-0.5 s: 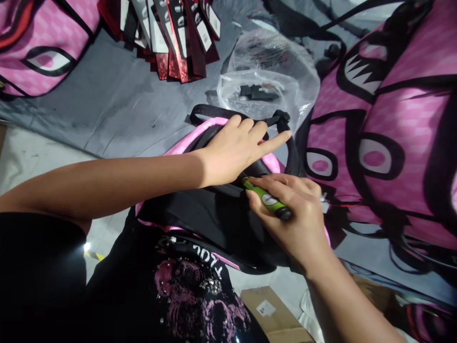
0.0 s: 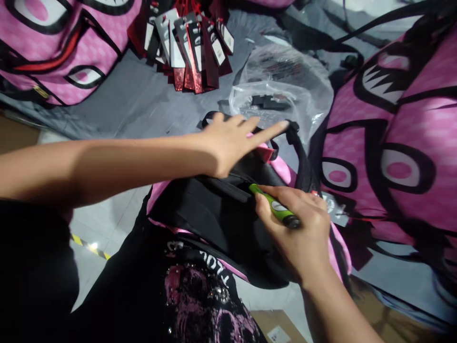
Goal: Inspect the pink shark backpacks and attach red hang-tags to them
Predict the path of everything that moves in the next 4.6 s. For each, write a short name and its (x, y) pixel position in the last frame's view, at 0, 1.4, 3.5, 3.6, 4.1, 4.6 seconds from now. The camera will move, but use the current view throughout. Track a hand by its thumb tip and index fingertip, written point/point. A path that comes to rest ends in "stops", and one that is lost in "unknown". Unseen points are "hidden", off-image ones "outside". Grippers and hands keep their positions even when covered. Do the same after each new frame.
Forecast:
pink shark backpack with black back panel: (236, 214) (238, 219) (220, 191) (220, 194) (229, 220) (228, 230)
green pen-shaped tool: (276, 206) (238, 194) hidden hidden (345, 127) (247, 180)
left hand: (224, 172)/(281, 129) (203, 163)/(255, 126) (200, 155)/(246, 121) (200, 154)/(246, 121) (254, 133)/(253, 117) (191, 181)/(186, 144)
right hand: (256, 195)/(256, 191) (224, 190)/(225, 179) (270, 106)/(275, 108) (274, 104)/(274, 104) (291, 118)/(293, 101) (256, 181)/(241, 175)

